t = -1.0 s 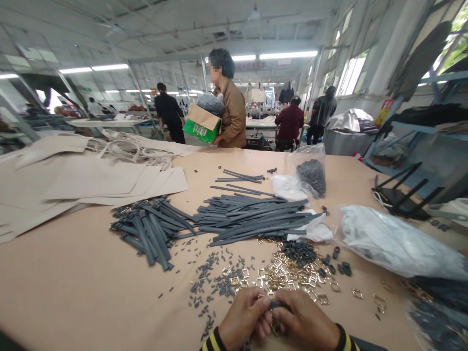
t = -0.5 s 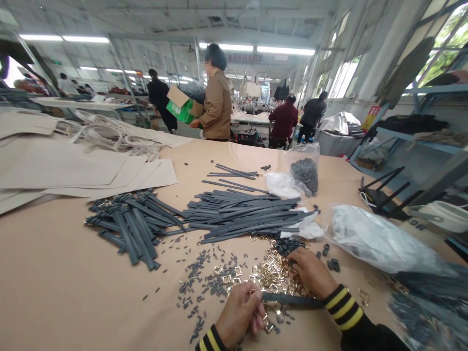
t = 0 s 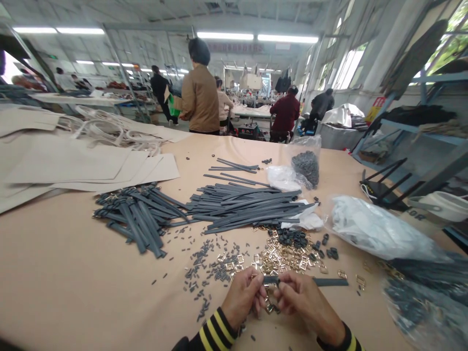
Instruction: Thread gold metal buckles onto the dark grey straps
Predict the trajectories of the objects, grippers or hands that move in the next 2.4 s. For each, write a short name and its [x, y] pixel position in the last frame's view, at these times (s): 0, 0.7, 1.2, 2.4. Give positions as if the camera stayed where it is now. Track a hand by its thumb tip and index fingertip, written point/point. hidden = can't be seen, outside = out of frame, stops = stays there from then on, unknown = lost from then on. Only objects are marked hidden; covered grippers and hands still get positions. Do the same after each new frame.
dark grey strap: [303, 282] [303, 276] [304, 278] [301, 271]
small dark keeper loop: [278, 281] [270, 287] [272, 286] [271, 281]
right hand: [277, 282]/[278, 288] [274, 286]/[271, 299] [275, 285]/[273, 295] [271, 285]/[274, 291]

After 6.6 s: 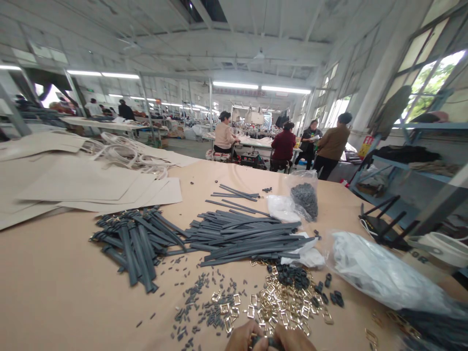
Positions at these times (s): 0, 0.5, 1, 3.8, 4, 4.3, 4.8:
dark grey strap: [293, 344] [275, 345] [272, 347] hidden hidden hidden hidden
dark grey strap: hidden hidden hidden [240, 259] [242, 256] [247, 260] [300, 331]

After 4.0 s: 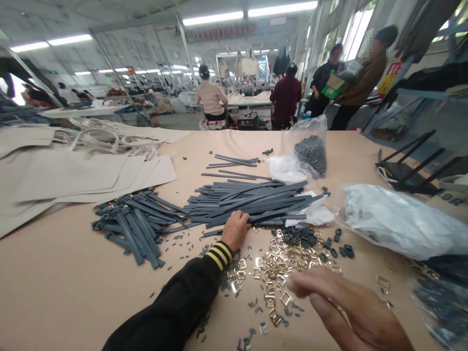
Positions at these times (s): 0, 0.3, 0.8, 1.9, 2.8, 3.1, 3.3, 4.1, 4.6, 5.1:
dark grey strap: [243, 225] [246, 230] [306, 291] [321, 286] [329, 289] [320, 308] [322, 309] [324, 310] [323, 310] [321, 307]
left hand: [249, 224]/[250, 222] [255, 236]/[257, 235] [253, 285]/[260, 287] [255, 277]/[259, 270] [270, 292]/[271, 302] [259, 284]/[264, 296] [258, 281]/[264, 297] [261, 291]/[260, 286] [260, 292]/[260, 288] [259, 290]/[255, 280]
right hand: [314, 301]/[295, 281] [297, 270]/[285, 251] [306, 294]/[293, 283] [306, 264]/[303, 264] [310, 298]/[303, 284] [280, 297]/[273, 296] [279, 300]/[270, 296] [287, 298]/[281, 297] [282, 294]/[274, 295] [276, 297]/[274, 297]

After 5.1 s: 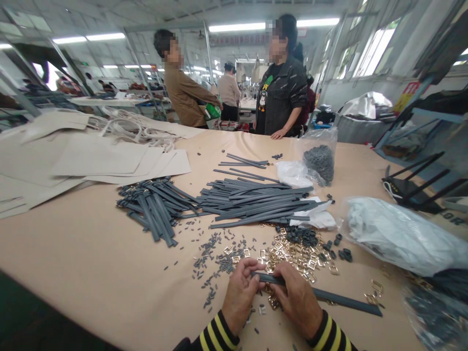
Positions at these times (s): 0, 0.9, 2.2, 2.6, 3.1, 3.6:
dark grey strap: [316, 293] [328, 307] [299, 273] [335, 316] [340, 316] hidden
left hand: [262, 273]/[258, 265] [271, 277]/[277, 282] [275, 253]/[280, 252] [272, 267]/[269, 264] [274, 273]/[278, 277] [281, 276]/[278, 283]
right hand: [276, 282]/[274, 282] [274, 283]/[278, 294] [293, 264]/[291, 276] [282, 274]/[285, 292] [286, 278]/[290, 297] [282, 282]/[281, 291]

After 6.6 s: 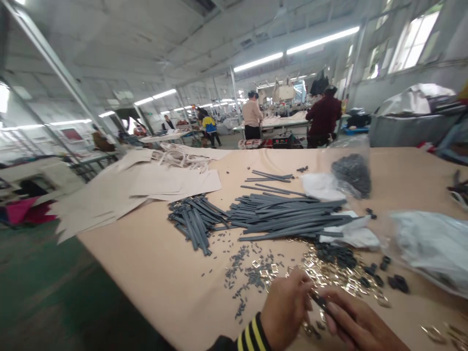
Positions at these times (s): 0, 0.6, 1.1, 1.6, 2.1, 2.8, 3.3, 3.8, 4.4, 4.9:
dark grey strap: [331, 312] [378, 342] [376, 342] [371, 341] outside outside [379, 350] outside [370, 346] [353, 319]
gold metal buckle: hidden [323, 310] [316, 306] [310, 302] [312, 299] [309, 303] [312, 315] hidden hidden hidden
left hand: [313, 288]/[319, 295] [324, 300]/[322, 314] [316, 298]/[316, 309] [301, 284]/[302, 292] [309, 301]/[312, 306] [304, 302]/[305, 304] [304, 309]/[310, 313] [307, 317]/[303, 319] [306, 302]/[304, 305] [311, 295]/[310, 307]

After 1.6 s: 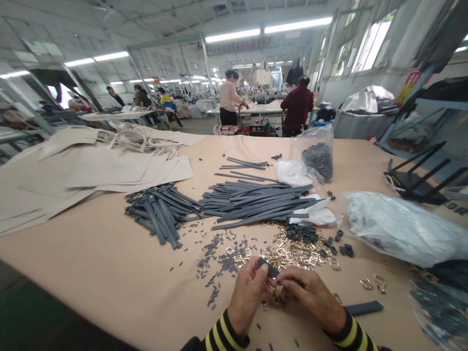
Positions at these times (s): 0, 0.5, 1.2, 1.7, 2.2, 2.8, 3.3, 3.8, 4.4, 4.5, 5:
dark grey strap: [325, 302] [330, 311] [329, 312] [330, 309] [327, 312] [324, 306] [312, 287] [318, 281] [313, 269] [312, 269] [316, 274]
gold metal buckle: [278, 280] [280, 276] [277, 281] [279, 291] hidden hidden hidden hidden hidden hidden hidden
left hand: [271, 265]/[271, 272] [277, 279]/[279, 282] [273, 280]/[273, 281] [272, 288]/[277, 290] [275, 294]/[271, 296] [274, 280]/[273, 283] [279, 273]/[278, 283] [277, 269]/[274, 277] [273, 268]/[273, 281] [273, 268]/[273, 283] [272, 267]/[272, 285]
right hand: [280, 281]/[277, 287] [281, 277]/[283, 279] [279, 282]/[279, 281] [279, 291]/[283, 288] [281, 300]/[285, 310] [282, 292]/[286, 306] [319, 249]/[317, 252] [293, 279]/[291, 279] [275, 278]/[277, 279] [275, 279]/[275, 280] [278, 278]/[280, 277]

